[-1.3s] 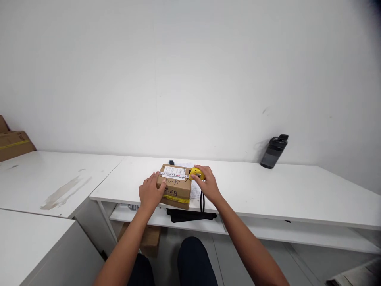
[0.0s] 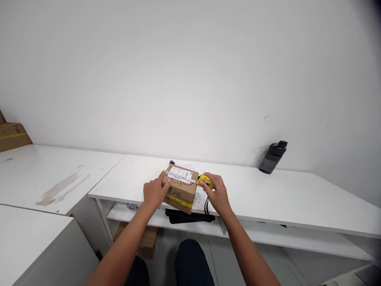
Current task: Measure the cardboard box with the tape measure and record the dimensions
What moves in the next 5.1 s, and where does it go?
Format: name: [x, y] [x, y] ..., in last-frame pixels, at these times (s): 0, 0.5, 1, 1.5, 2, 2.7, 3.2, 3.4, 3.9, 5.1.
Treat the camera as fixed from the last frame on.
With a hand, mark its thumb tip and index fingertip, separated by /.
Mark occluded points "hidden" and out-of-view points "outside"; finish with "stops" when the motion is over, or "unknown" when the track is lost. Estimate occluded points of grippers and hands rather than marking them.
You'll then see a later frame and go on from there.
small cardboard box with yellow tape: [181, 188] [180, 188] [169, 180] [156, 184] [154, 186] [155, 186] [153, 183] [152, 182] [147, 185] [164, 191]
yellow tape measure: [205, 181] [206, 182] [214, 179] [184, 175] [179, 169] [177, 170] [188, 171] [184, 176] [171, 168] [192, 208]
left hand: [168, 180]/[164, 171] [168, 179]/[163, 171] [148, 174]/[149, 177] [133, 184]/[133, 183] [144, 174]/[140, 167] [144, 174]/[143, 168] unknown
right hand: [203, 182]/[203, 174] [202, 183]/[202, 175] [211, 179]/[215, 171] [182, 176]/[180, 167] [178, 171]/[175, 163] [175, 172]/[173, 163] [184, 172]/[185, 162] [181, 176]/[181, 165] [168, 170]/[167, 162] [193, 212]/[193, 212]

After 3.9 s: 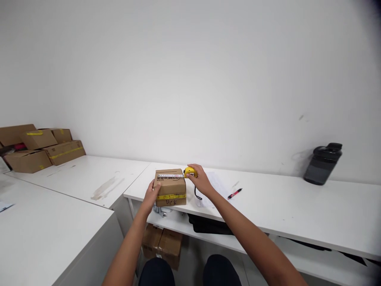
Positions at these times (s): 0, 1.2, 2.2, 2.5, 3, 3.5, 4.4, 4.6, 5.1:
small cardboard box with yellow tape: [170, 188] [185, 194] [184, 192] [184, 194] [185, 194] [186, 196] [185, 187] stops
yellow tape measure: [190, 172] [214, 212] [211, 204] [225, 208] [204, 185] [206, 186] [199, 182] stops
left hand: [158, 182]/[159, 179] [174, 207]/[169, 192] [181, 202]/[177, 190] [174, 186]/[174, 186] [177, 187]/[171, 179] [175, 190]/[174, 182] [191, 194]/[189, 184] [192, 193]/[189, 184] [194, 192]/[189, 182]
right hand: [188, 174]/[187, 166] [214, 217]/[214, 217] [214, 210]/[211, 206] [219, 204]/[222, 196] [201, 185]/[198, 179] [204, 187]/[200, 181] [198, 182]/[196, 177] stops

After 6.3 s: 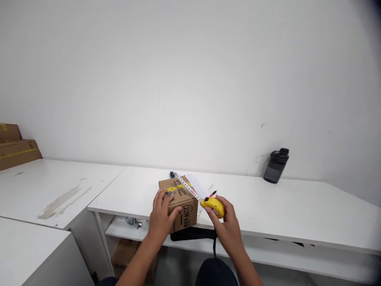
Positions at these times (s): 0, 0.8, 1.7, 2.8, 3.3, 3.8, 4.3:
small cardboard box with yellow tape: [179, 204] [170, 203] [148, 178] stops
yellow tape measure: [213, 207] [192, 185] [242, 199] stops
left hand: [177, 204]/[173, 194] [163, 189]/[159, 180] [188, 205]/[187, 197] unknown
right hand: [208, 206]/[214, 195] [191, 185]/[188, 177] [246, 195]/[248, 199] [209, 190]/[209, 200] [209, 195]/[211, 202] stops

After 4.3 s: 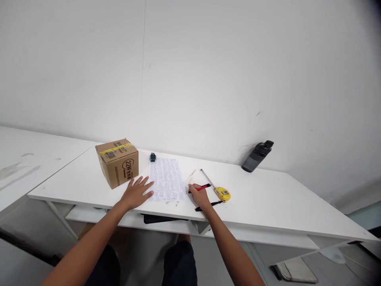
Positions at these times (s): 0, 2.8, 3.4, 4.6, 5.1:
small cardboard box with yellow tape: [118, 163] [124, 176] [127, 185] [132, 191] [132, 194]
yellow tape measure: [223, 194] hidden [156, 167] [155, 190] [148, 194]
red and black pen: [201, 188] [182, 199] stops
left hand: [154, 192]/[154, 182] [118, 164]/[113, 163] [110, 168]/[96, 163] [114, 173]/[107, 166] [130, 171]/[130, 164]

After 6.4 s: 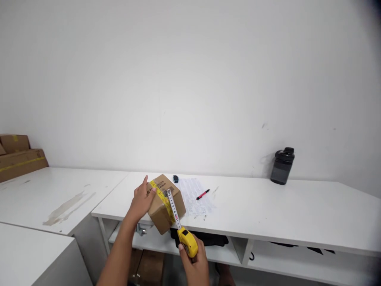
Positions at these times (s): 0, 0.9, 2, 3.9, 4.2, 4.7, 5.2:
yellow tape measure: [188, 241] [193, 228] [181, 195] [231, 194] stops
red and black pen: [203, 195] [203, 195] [203, 195] [229, 200] stops
left hand: [154, 188]/[147, 177] [149, 224]/[148, 216] [149, 225]/[148, 217] [152, 222]/[150, 213] stops
right hand: [183, 245]/[186, 234] [189, 229]/[192, 223] [181, 198]/[179, 186] [221, 192]/[218, 200] [218, 194]/[219, 204] stops

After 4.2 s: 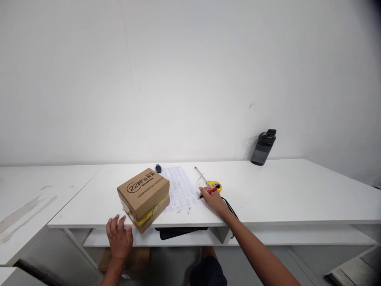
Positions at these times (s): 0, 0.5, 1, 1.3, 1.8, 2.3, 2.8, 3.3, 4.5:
yellow tape measure: [214, 186] [214, 186] [214, 186] [214, 186] [214, 186] [214, 186] [214, 186] [207, 194] [131, 220]
red and black pen: [210, 191] [211, 190] [212, 190] [211, 190] [212, 190] [214, 189] [193, 194] [193, 194] hidden
right hand: [201, 187]/[202, 197] [202, 187]/[203, 197] [203, 187]/[204, 196] [202, 187]/[205, 196] [204, 186]/[206, 195] [205, 186]/[206, 195] [203, 192]/[199, 184] [208, 186]/[212, 192] [150, 208]/[147, 195]

